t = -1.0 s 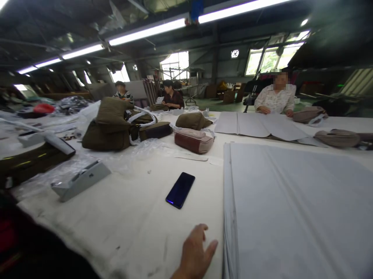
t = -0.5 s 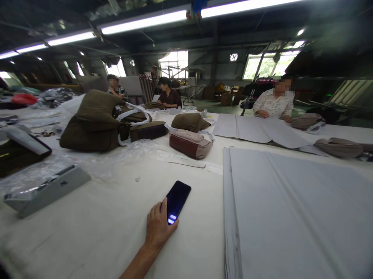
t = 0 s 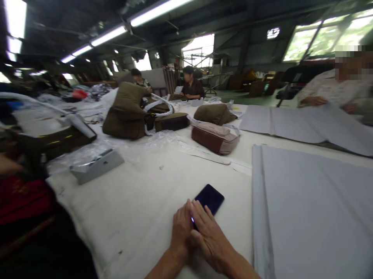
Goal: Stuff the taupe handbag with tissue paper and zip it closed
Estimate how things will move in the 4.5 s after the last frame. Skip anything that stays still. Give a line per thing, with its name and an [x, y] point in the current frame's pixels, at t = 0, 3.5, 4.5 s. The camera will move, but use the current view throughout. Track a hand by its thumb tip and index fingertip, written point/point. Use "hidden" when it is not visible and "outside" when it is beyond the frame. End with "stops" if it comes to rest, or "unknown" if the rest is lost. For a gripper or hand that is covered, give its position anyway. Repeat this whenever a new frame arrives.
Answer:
black smartphone: [206, 204] hidden [137, 179]
taupe handbag: hidden outside [163, 241]
left hand: [201, 223]/[194, 203] [268, 227]/[271, 229] [195, 189]/[196, 189]
right hand: [194, 233]/[194, 206] outside outside

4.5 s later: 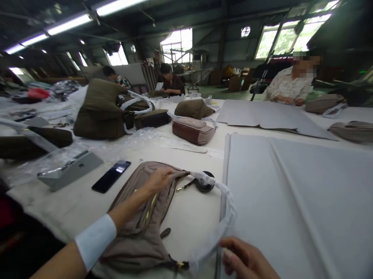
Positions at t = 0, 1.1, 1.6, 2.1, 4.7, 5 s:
taupe handbag: [143, 221] [143, 200] [147, 207] [143, 188] [146, 192] [146, 192]
coiled dark leather strap: [204, 182] [192, 191] [184, 185] [181, 164] stops
white tissue paper: [300, 205] [300, 205] [300, 205] [300, 205] [246, 207] [228, 189]
left hand: [170, 175]/[172, 175] [142, 178]/[143, 181] [148, 181]/[148, 183] [149, 171]/[147, 166] [225, 221]/[220, 216] [223, 215]/[221, 210]
right hand: [222, 251]/[216, 253] [194, 190]/[198, 197] [180, 191]/[179, 193] [236, 239]/[235, 215] [258, 222]/[249, 215] [229, 193]/[215, 189]

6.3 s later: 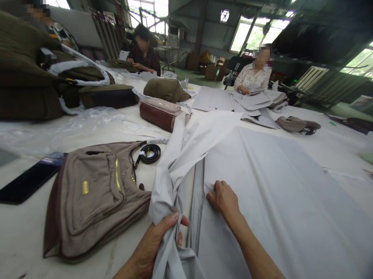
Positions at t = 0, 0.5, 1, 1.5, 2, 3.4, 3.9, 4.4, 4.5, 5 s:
white tissue paper: [174, 178] [169, 177] [170, 176] [170, 177] [170, 177] [179, 178] [202, 192] [214, 172] [210, 177] [238, 173]
right hand: [213, 193]/[215, 191] [220, 193]/[205, 180] [215, 196]/[216, 196] [221, 197]/[207, 183] [219, 197]/[208, 193] [300, 195]/[307, 204] [232, 199]/[218, 192] [200, 220]/[205, 199] [212, 212]/[210, 193] [221, 201]/[215, 193]

